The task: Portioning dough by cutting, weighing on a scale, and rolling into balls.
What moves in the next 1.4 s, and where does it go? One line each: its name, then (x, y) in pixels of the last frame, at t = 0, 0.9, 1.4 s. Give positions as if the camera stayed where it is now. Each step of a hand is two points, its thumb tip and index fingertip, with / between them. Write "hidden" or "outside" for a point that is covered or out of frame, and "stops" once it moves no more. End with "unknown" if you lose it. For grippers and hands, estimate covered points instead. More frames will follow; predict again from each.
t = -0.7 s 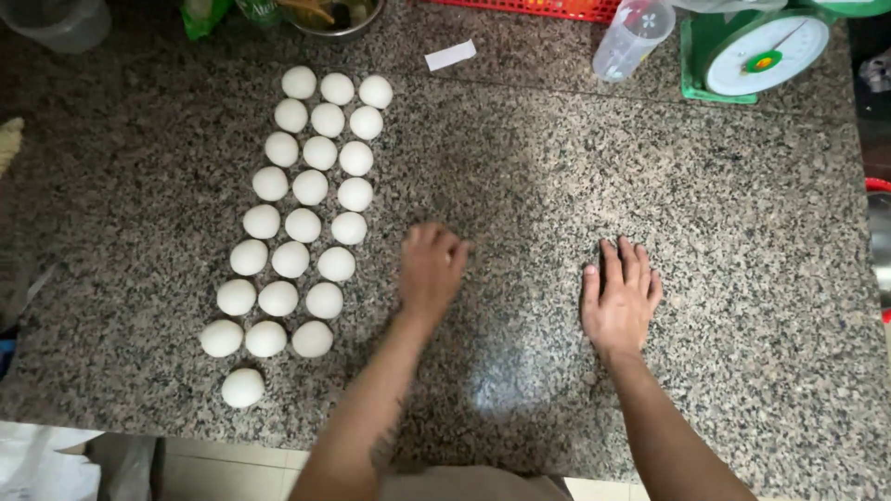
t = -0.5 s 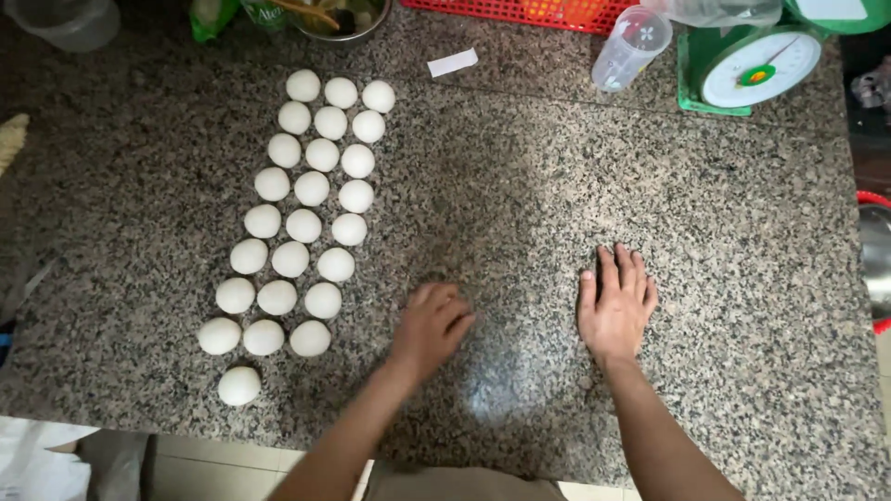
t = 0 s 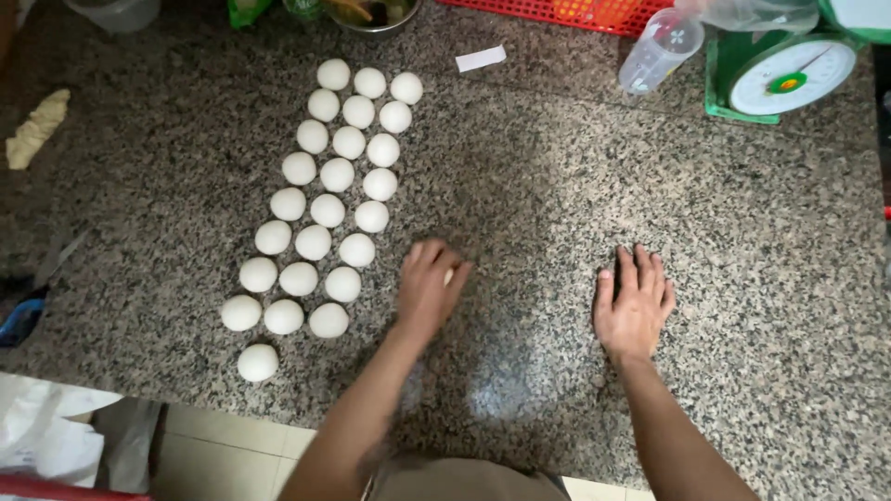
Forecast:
white dough ball: (441, 274) (331, 361) (289, 375)
left hand: (471, 262)/(454, 271) (347, 358)/(327, 334) (267, 423)/(236, 406)
right hand: (603, 271)/(617, 250) (595, 272)/(617, 248) (590, 289)/(613, 254)

